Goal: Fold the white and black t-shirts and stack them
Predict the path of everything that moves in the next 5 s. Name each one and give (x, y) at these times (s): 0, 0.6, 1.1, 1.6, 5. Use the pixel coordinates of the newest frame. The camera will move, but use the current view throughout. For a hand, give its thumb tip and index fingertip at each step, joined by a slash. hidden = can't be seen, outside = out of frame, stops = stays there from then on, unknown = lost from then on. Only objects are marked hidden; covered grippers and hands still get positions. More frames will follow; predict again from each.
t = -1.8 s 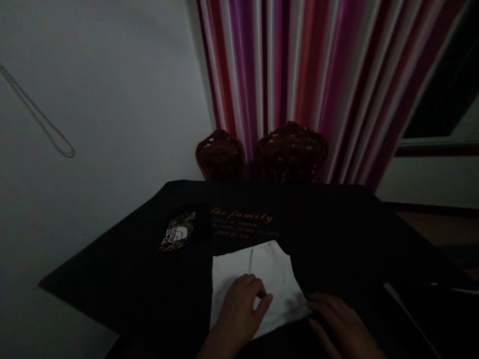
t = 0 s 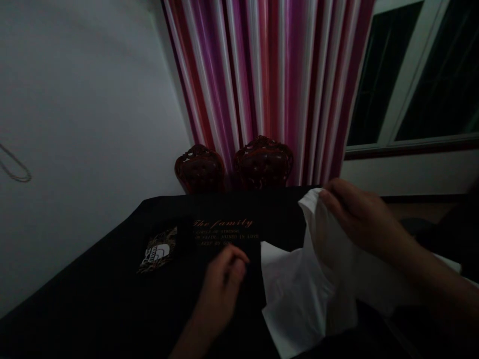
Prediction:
white t-shirt: (311, 279) (363, 268) (306, 245) (275, 233) (244, 266)
left hand: (242, 263)/(245, 267) (315, 302)/(305, 289) unknown
right hand: (323, 196)/(329, 204) (358, 174)/(366, 190) unknown

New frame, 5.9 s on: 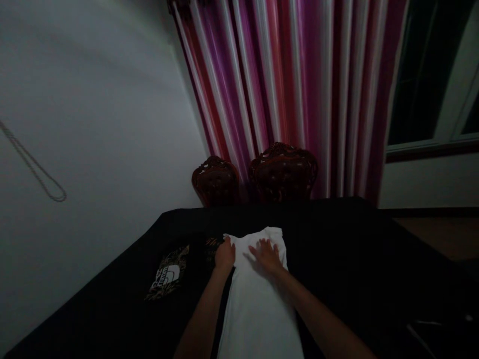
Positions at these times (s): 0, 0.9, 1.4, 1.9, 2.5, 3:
white t-shirt: (258, 297) (267, 308) (267, 332) outside (266, 300) (270, 323)
left hand: (236, 247)/(233, 242) (247, 326)/(253, 300) unknown
right hand: (252, 247)/(260, 241) (280, 253)/(274, 244) unknown

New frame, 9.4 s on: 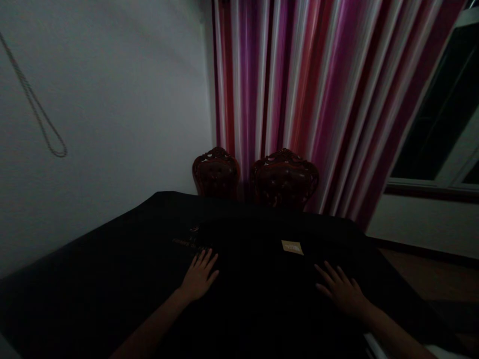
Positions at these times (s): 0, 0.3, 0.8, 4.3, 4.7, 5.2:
black t-shirt with gold and white print: (262, 284) (272, 294) (269, 308) (226, 292) (222, 287) (223, 295)
left hand: (217, 272)/(217, 256) (267, 315)/(271, 287) outside (171, 310)/(167, 319) (196, 255)/(188, 261) (209, 244)/(209, 236)
right hand: (320, 288)/(316, 269) (320, 282)/(318, 268) (351, 268)/(362, 267) (225, 265)/(235, 248) (208, 275)/(224, 249) (232, 245)/(236, 239)

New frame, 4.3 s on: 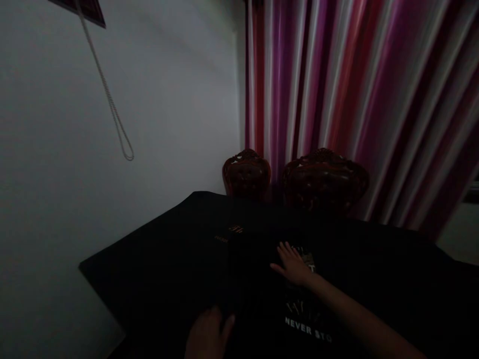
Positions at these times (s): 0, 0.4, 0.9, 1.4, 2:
black t-shirt with gold and white print: (273, 294) (268, 289) (272, 297) (289, 305) (281, 287)
left hand: (227, 302)/(221, 310) (240, 253)/(232, 258) (254, 243)/(253, 236) (266, 272)/(266, 254) (251, 276)/(260, 255)
right hand: (271, 267)/(278, 251) (255, 275)/(266, 250) (279, 247)/(280, 241) (294, 247)/(292, 247) (272, 237)/(271, 232)

